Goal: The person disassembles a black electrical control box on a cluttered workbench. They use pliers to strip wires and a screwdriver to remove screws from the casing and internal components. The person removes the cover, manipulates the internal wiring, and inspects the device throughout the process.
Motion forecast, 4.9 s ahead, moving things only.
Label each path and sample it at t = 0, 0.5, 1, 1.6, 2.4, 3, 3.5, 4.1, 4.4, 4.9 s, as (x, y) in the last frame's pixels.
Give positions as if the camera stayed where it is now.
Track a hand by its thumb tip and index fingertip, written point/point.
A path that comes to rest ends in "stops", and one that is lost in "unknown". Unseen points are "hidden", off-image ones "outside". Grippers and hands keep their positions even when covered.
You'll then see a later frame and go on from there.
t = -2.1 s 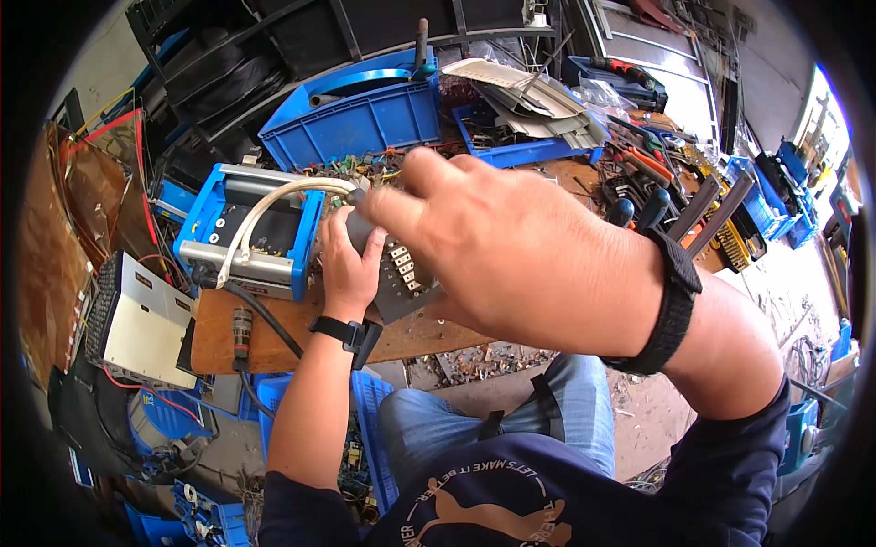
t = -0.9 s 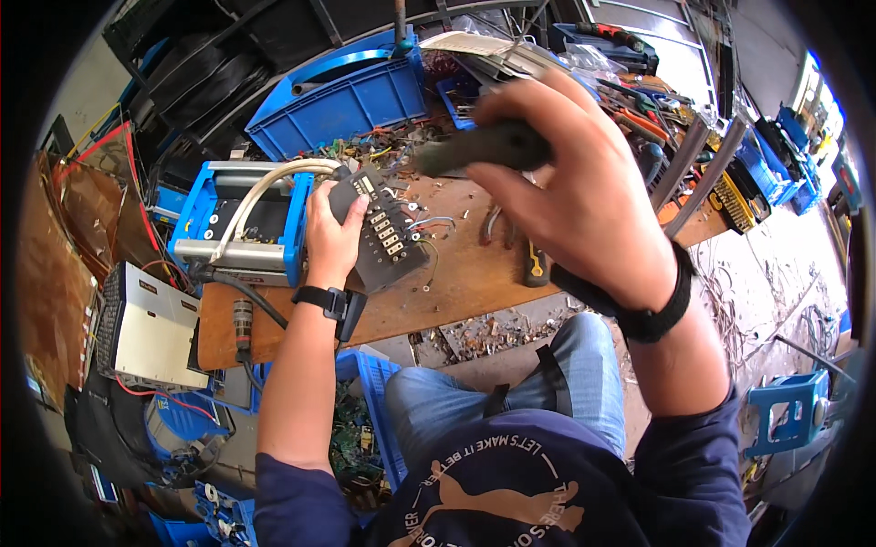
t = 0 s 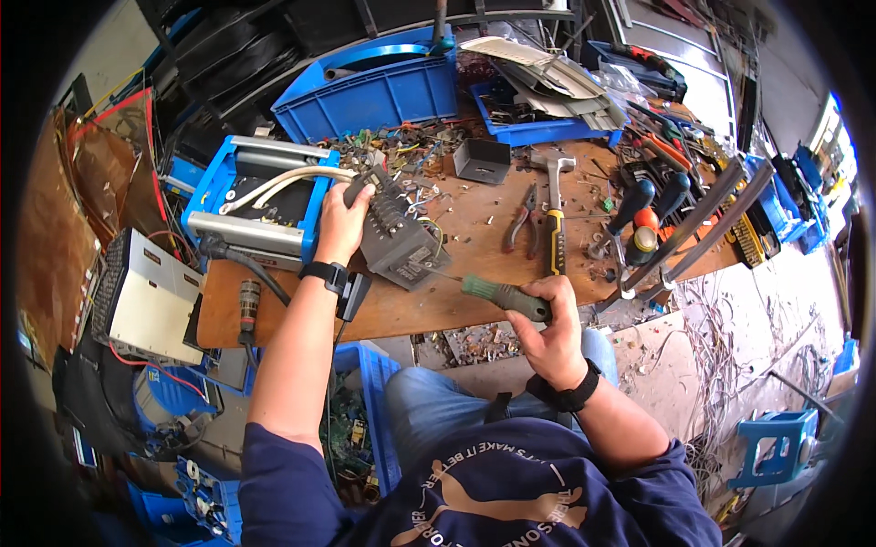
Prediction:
green-handled screwdriver: (493, 293) (511, 292) (514, 255) (491, 259) hidden hidden hidden hidden hidden hidden
left hand: (370, 187)/(354, 189) (367, 185)/(352, 182) (342, 299)/(331, 288) (384, 381)/(377, 378) (402, 382)/(393, 375) (433, 293)/(394, 272) (417, 292)/(383, 266) (393, 290)/(359, 248) (417, 299)/(362, 242) (408, 289)/(354, 239)
right hand: (512, 317)/(529, 295) (536, 306)/(550, 283) (540, 265)/(551, 245) (516, 275)/(511, 256) (489, 251)/(485, 236) (440, 263)/(453, 249) (411, 270)/(433, 256) (406, 248)/(425, 251) (414, 245)/(433, 249) (395, 230)/(417, 235)

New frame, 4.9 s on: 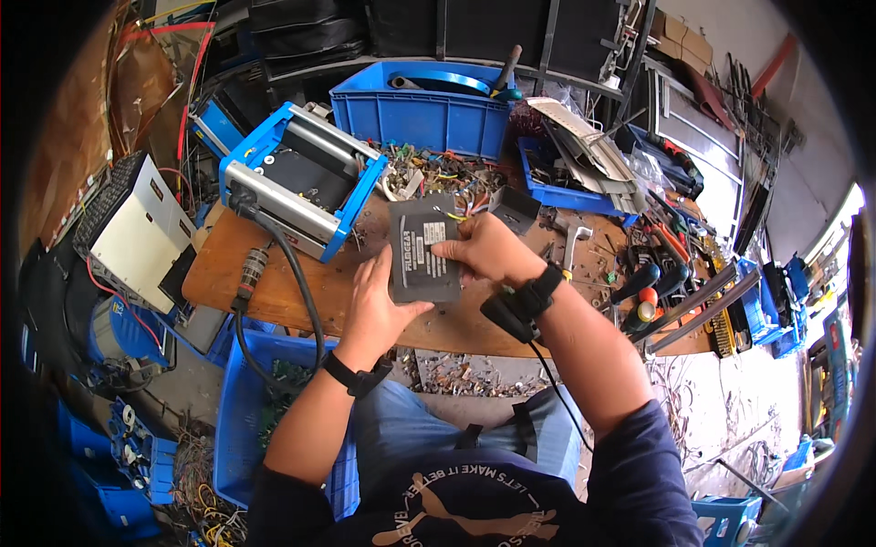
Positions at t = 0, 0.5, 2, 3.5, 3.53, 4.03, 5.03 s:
black electrical control box with white cables: (424, 250) (398, 230) (392, 255) (389, 278) (391, 278) (386, 277) (378, 280)
left hand: (424, 305)/(389, 244) (404, 276)/(377, 229) (377, 298)/(334, 249) (371, 329)/(343, 291) (369, 328)/(342, 290) (365, 312)/(341, 285) (338, 318)/(321, 298)
right hand: (434, 248)/(450, 258) (400, 218)/(424, 234) (421, 302)/(429, 282) (435, 326)/(431, 300) (438, 327)/(433, 299) (432, 326)/(417, 310) (435, 330)/(426, 309)

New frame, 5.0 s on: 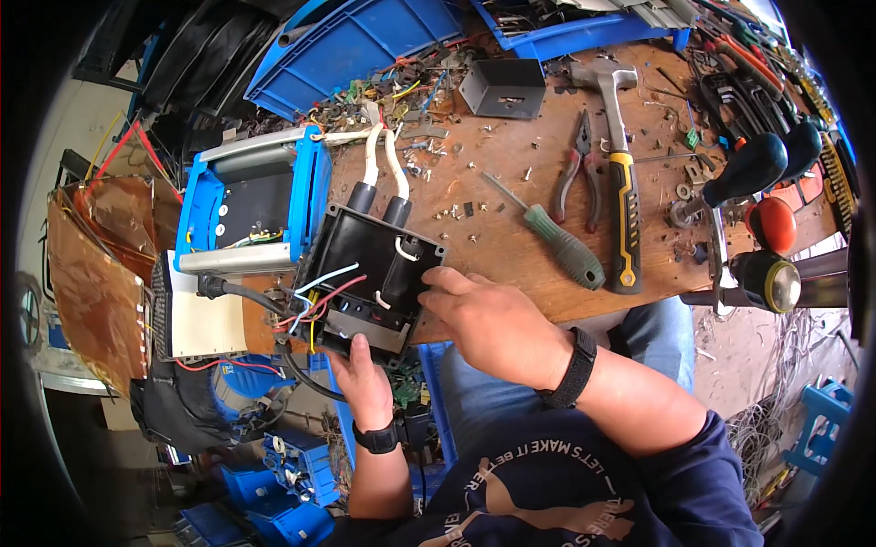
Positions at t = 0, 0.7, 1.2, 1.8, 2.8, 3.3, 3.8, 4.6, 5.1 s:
green-handled screwdriver: (554, 237) (554, 237) (554, 237) (554, 237) (554, 237) (554, 237) (554, 237) (554, 237) (543, 220)
left hand: (352, 337)/(334, 317) (367, 332)/(337, 314) (364, 324)/(341, 306) (339, 323)/(330, 291) (351, 332)/(333, 295) (352, 331)/(333, 293) (345, 328)/(333, 294) (341, 336)/(331, 301) (339, 332)/(329, 302)
right hand: (450, 322)/(431, 297) (419, 337)/(410, 307) (423, 343)/(410, 302) (425, 343)/(415, 299) (386, 334)/(399, 321) (388, 332)/(400, 319) (419, 320)/(418, 296) (454, 302)/(456, 285) (557, 236)/(566, 210)

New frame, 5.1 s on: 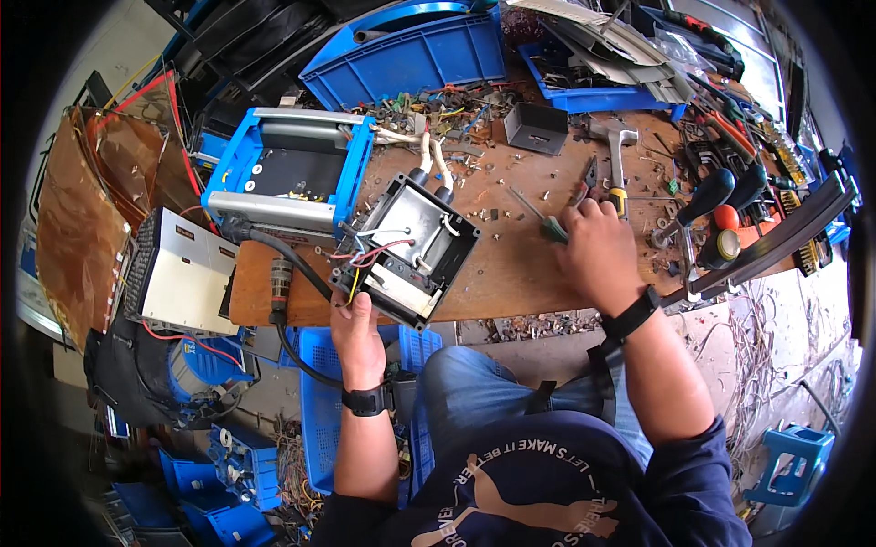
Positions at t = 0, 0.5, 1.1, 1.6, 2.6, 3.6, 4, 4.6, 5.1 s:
green-handled screwdriver: (554, 230) (576, 228) (517, 357) (478, 358) (523, 328) (573, 270) (531, 224) (548, 236) (548, 236)
left hand: (361, 296)/(350, 272) (358, 292)/(347, 265) (339, 265)/(343, 255) (336, 267)/(344, 259) (328, 269)/(342, 258) (330, 272)/(343, 261) (338, 273)/(346, 259) (349, 274)/(352, 259) (354, 271)/(354, 258)
right hand: (562, 245)/(572, 226) (590, 261)/(590, 227) (539, 380)/(528, 346) (508, 404)/(492, 362) (555, 364)/(538, 325) (595, 289)/(580, 255) (557, 253)/(549, 233) (475, 316)/(463, 308) (471, 308)/(467, 304)

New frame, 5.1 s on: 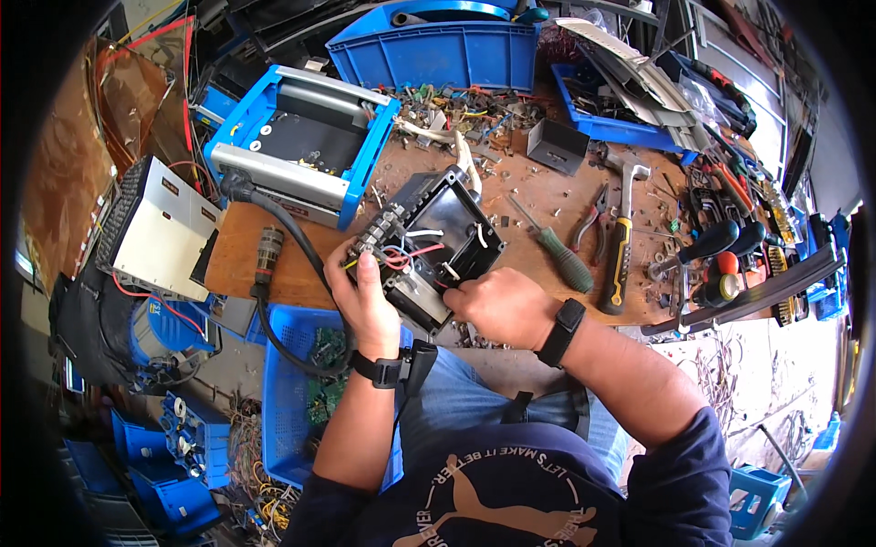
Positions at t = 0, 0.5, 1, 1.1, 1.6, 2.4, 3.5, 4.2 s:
black electrical control box with white cables: (426, 249) (438, 255) (450, 260) (452, 257) (448, 259) (447, 258) (434, 251) (442, 249)
green-handled screwdriver: (558, 253) (555, 251) (619, 266) (614, 296) (549, 316) (528, 264) (467, 225) (525, 278)
left hand: (362, 256)/(358, 243) (389, 281)/(364, 252) (423, 304)/(375, 255) (418, 303)/(374, 252) (414, 306)/(374, 248) (406, 308)/(373, 248) (415, 298)/(372, 243) (412, 297)/(370, 244)
right hand: (472, 312)/(468, 307) (576, 289)/(583, 254) (657, 297)/(653, 268) (654, 325)/(651, 286) (582, 331)/(580, 299) (545, 243)/(546, 236) (464, 232)/(486, 209) (526, 270)/(547, 247)

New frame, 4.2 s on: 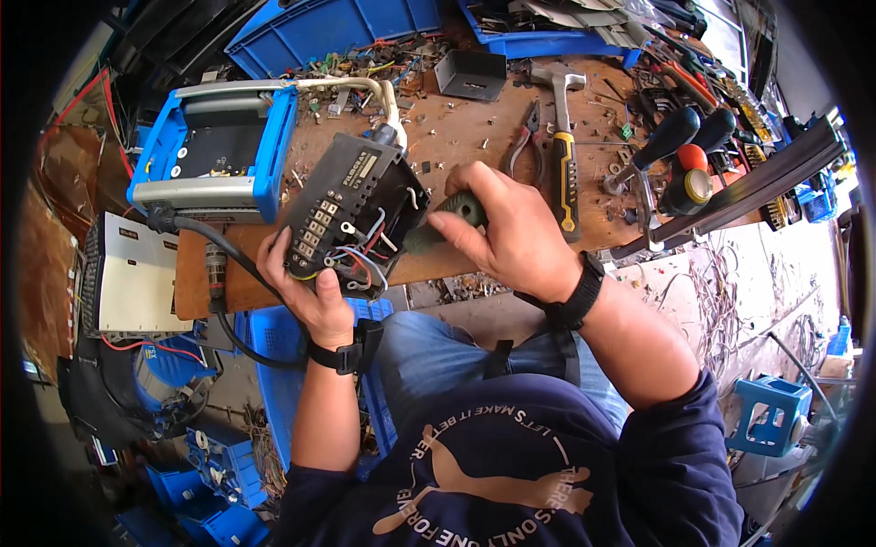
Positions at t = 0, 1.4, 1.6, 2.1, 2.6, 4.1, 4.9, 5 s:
black electrical control box with white cables: (352, 215) (342, 210) (343, 235) (349, 192) (360, 206) (358, 213) stops
green-handled screwdriver: (441, 224) (378, 206) (390, 210) (421, 221) (451, 232) (473, 287) (464, 282) (470, 280)
left hand: (326, 275)/(283, 231) (316, 208)/(301, 193) (311, 205)/(304, 192) (318, 201)/(306, 181) (309, 202)/(301, 183) (293, 200)/(291, 184) (298, 301)/(254, 270) (366, 308)/(287, 278)
right hand: (440, 215)/(460, 183) (352, 210)/(374, 189) (308, 189)/(326, 172) (341, 235)/(344, 206) (455, 246)/(460, 213) (483, 314)/(483, 272) (483, 305)/(480, 269) (486, 303)/(485, 266)

